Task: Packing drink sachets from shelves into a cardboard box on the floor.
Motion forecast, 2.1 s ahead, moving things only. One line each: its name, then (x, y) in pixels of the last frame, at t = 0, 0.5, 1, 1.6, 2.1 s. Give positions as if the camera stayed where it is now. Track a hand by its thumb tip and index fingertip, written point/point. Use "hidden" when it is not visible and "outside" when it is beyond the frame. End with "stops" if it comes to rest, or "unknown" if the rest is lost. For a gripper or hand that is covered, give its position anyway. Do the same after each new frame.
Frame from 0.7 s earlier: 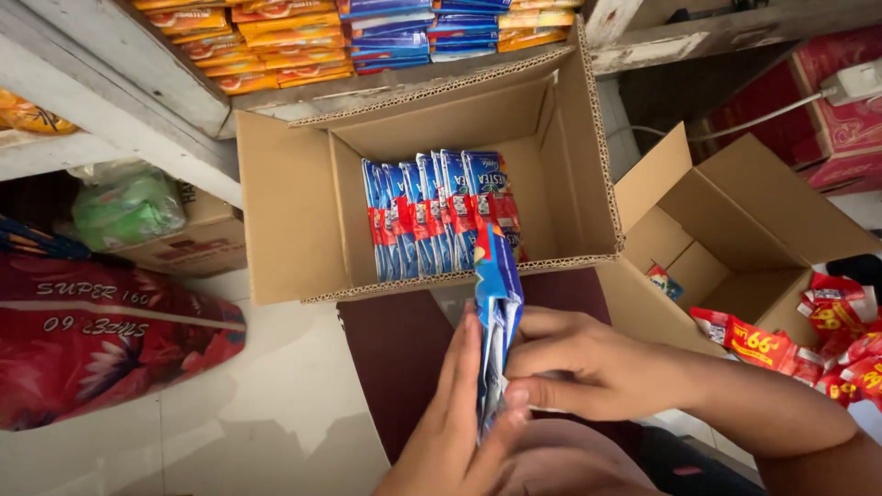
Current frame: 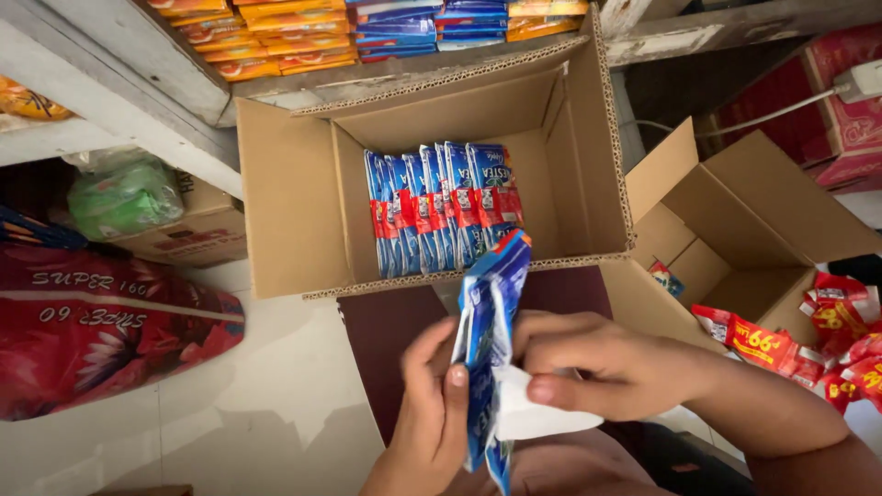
bundle of blue Nestea sachets with paper band: (492, 351) (486, 312) (456, 305) (451, 315) (453, 316)
left hand: (457, 371)/(455, 343) (472, 341)/(463, 348) (426, 329)/(429, 338) (412, 333)/(427, 342) (409, 329)/(420, 342)
right hand: (537, 396)/(552, 397) (502, 422)/(520, 407) (509, 390)/(529, 396) (538, 410)/(551, 424) (544, 422)/(557, 427)

